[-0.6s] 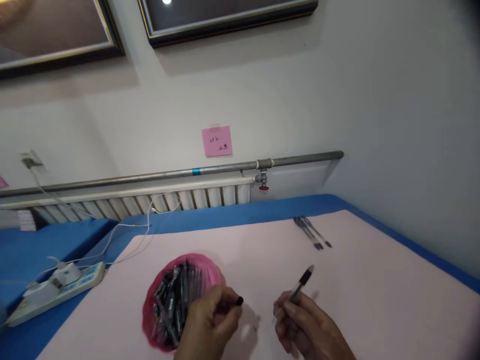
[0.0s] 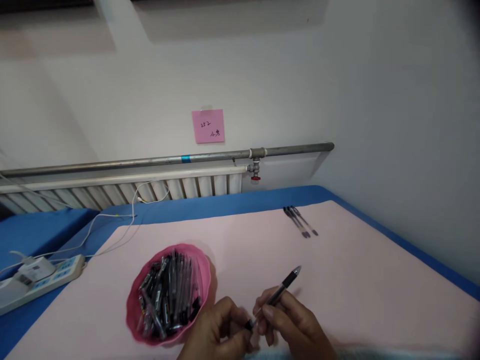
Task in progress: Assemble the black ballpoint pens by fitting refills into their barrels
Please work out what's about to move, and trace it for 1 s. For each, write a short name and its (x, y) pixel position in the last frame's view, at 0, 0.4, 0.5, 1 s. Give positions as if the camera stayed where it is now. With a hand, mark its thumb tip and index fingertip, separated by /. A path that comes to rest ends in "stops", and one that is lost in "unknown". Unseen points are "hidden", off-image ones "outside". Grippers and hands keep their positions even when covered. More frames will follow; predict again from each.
left hand: (253, 335)/(246, 331) (255, 332)/(244, 328) (253, 329)/(244, 326) (249, 321)/(239, 317)

